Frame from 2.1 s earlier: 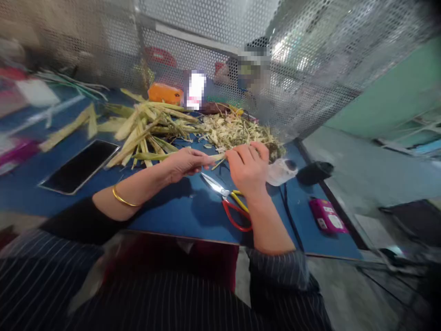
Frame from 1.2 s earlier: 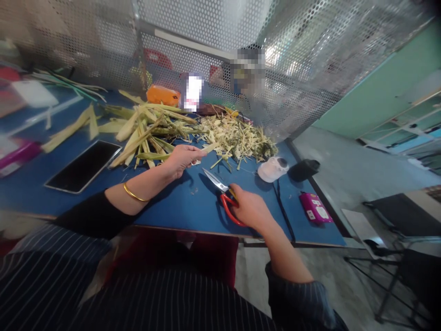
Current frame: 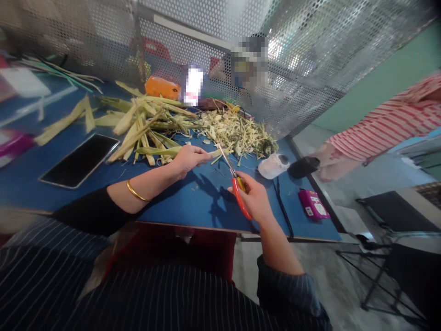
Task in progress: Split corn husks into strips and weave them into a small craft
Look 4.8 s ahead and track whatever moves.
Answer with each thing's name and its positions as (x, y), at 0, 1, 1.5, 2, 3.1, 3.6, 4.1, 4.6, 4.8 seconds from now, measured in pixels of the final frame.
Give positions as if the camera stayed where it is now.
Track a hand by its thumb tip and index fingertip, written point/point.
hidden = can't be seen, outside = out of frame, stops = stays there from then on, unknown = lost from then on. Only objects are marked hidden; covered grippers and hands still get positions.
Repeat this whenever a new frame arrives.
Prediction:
scissors with red and yellow handles: (235, 177) (256, 189) stops
pale corn husk strip: (212, 154) (202, 160) (201, 156) (216, 156) (234, 165) (225, 163) (211, 143) (211, 138) (211, 138)
left hand: (213, 157)/(209, 161) (212, 155)/(210, 154) (211, 149)/(207, 153) (219, 156)/(212, 159) (223, 182)/(221, 177) (222, 173)/(219, 175) (216, 153)/(211, 158) (218, 156)/(213, 157) (219, 156)/(214, 159)
right hand: (228, 188)/(232, 175) (256, 192)/(262, 189) (221, 167)/(220, 169) (226, 156)/(225, 154) (252, 151)/(251, 153) (241, 143)/(239, 142) (216, 167)/(206, 165) (218, 160)/(217, 161) (217, 160)/(217, 162)

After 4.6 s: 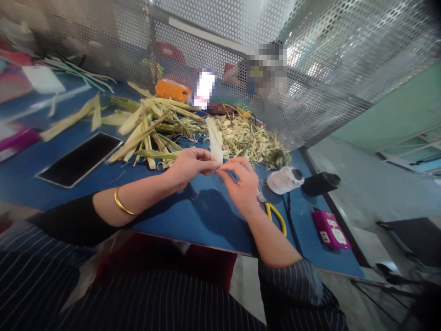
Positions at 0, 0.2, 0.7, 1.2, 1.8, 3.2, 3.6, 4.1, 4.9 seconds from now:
pale corn husk strip: (216, 145) (216, 145) (220, 148) (215, 148) (204, 154) (205, 167) (202, 164) (228, 177) (215, 156)
left hand: (222, 166)/(216, 166) (223, 166)/(218, 168) (226, 170)/(218, 169) (223, 166)/(215, 166) (221, 168)/(218, 167) (217, 166)/(215, 170) (217, 167)/(217, 169) (225, 171)/(223, 172) (221, 167)/(218, 169)
right hand: (222, 170)/(220, 170) (220, 170)/(221, 171) (223, 170)/(229, 166) (223, 172)/(218, 169) (226, 169)/(222, 171) (221, 169)/(227, 169) (223, 169)/(219, 171) (225, 169)/(227, 170) (225, 169)/(225, 169)

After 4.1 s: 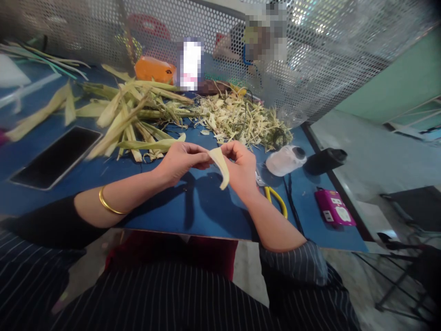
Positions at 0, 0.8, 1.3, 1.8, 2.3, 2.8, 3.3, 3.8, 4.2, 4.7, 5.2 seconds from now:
pale corn husk strip: (220, 163) (203, 141) (213, 166) (198, 146) (201, 139) (216, 144) (205, 136) stops
left hand: (216, 156)/(214, 158) (211, 153)/(209, 155) (213, 155)/(209, 156) (210, 151)/(208, 155) (213, 153)/(207, 155) (214, 154)/(210, 155) (213, 151)/(206, 154) (214, 151)/(210, 154) stops
right hand: (217, 155)/(219, 155) (217, 155)/(216, 155) (218, 154)/(223, 149) (217, 153)/(214, 151) (218, 154)/(214, 157) (218, 156)/(216, 157) (215, 156)/(212, 150) (216, 155)/(212, 157) (217, 154)/(220, 149) (216, 154)/(219, 144) (218, 153)/(213, 156)

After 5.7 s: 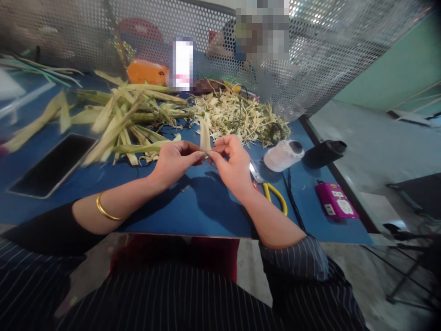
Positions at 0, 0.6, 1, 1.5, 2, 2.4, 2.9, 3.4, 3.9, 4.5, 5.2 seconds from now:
scissors with red and yellow handles: (261, 183) (261, 183) (261, 183) (261, 183) (261, 183) (261, 186) (275, 194) (243, 199) (230, 196) (231, 196) (231, 192)
pale corn husk strip: (205, 137) (202, 139) (209, 138) (215, 145) (213, 150) (212, 151) (212, 151) (214, 148) (212, 158) (206, 161) (198, 147)
left hand: (209, 154)/(204, 156) (205, 149)/(200, 155) (208, 152)/(204, 152) (209, 154)/(205, 157) (206, 158)/(201, 157) (207, 159)/(202, 158) (207, 157)/(202, 155) (208, 157)/(204, 155) (213, 164)/(208, 162) (212, 165)/(208, 163) (201, 146)/(198, 144)
right hand: (211, 153)/(216, 145) (210, 152)/(207, 154) (210, 153)/(209, 155) (205, 151)/(206, 152) (215, 159)/(220, 155) (262, 199)/(267, 185) (272, 208)/(271, 190) (236, 220)/(241, 192) (228, 206)/(230, 187) (230, 206)/(228, 189) (238, 195)/(240, 189)

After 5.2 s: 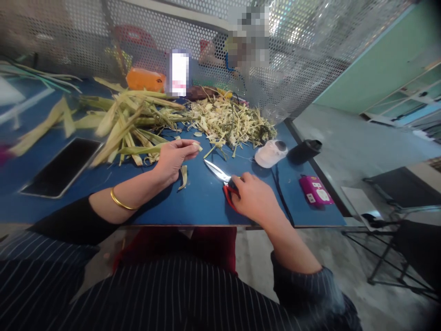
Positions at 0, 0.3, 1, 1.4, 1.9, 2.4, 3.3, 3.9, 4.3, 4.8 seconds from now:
scissors with red and yellow handles: (229, 183) (234, 184) (234, 184) (234, 184) (234, 184) (231, 183) (232, 178) (234, 182) (224, 173) (220, 181)
pale corn husk strip: (198, 147) (197, 146) (211, 158) (210, 160) (208, 159) (206, 154) (207, 156) (193, 145) stops
small corn husk offcut: (184, 177) (184, 170) (280, 183) (277, 184) stops
left hand: (202, 146)/(198, 145) (199, 145)/(196, 143) (213, 157)/(210, 158) (212, 159)/(211, 160) (211, 156)/(210, 157) (210, 154)/(209, 155) (210, 159)/(208, 162) (197, 144)/(196, 145) stops
right hand: (234, 189)/(236, 183) (184, 185)/(185, 185) (235, 173)/(234, 163) (212, 160)/(212, 164) (214, 167)/(212, 166) (241, 195)/(234, 174) (227, 193)/(229, 174) (232, 189)/(233, 175) (222, 177)/(224, 166) (222, 192)/(224, 175)

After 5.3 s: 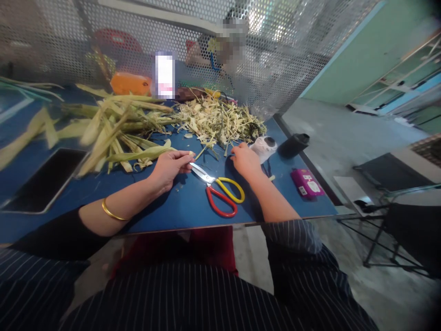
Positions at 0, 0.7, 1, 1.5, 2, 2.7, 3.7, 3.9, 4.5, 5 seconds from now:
scissors with red and yellow handles: (214, 185) (214, 185) (214, 185) (214, 185) (214, 185) (214, 185) (243, 191) (242, 185) (237, 180) (241, 182)
pale corn husk strip: (192, 154) (197, 159) (197, 161) (204, 178) (201, 170) (194, 163) (195, 164) (195, 164) (198, 168) (198, 167)
white thread spool: (263, 149) (263, 149) (253, 150) (245, 153) (244, 151) (258, 150) (258, 153) stops
left hand: (196, 155)/(195, 155) (202, 161)/(199, 162) (203, 163)/(200, 166) (209, 180)/(208, 184) (204, 173)/(203, 175) (197, 165)/(196, 168) (198, 167)/(195, 167) (198, 167)/(196, 168) (199, 171)/(197, 172) (200, 167)/(199, 169)
right hand: (233, 155)/(232, 154) (237, 164)/(234, 158) (228, 178)/(223, 169) (194, 199)/(185, 192) (235, 146)/(262, 139) (265, 151)/(265, 133) (246, 203)/(238, 192) (243, 185)/(239, 188) (229, 180)/(240, 190) (246, 189)/(242, 175)

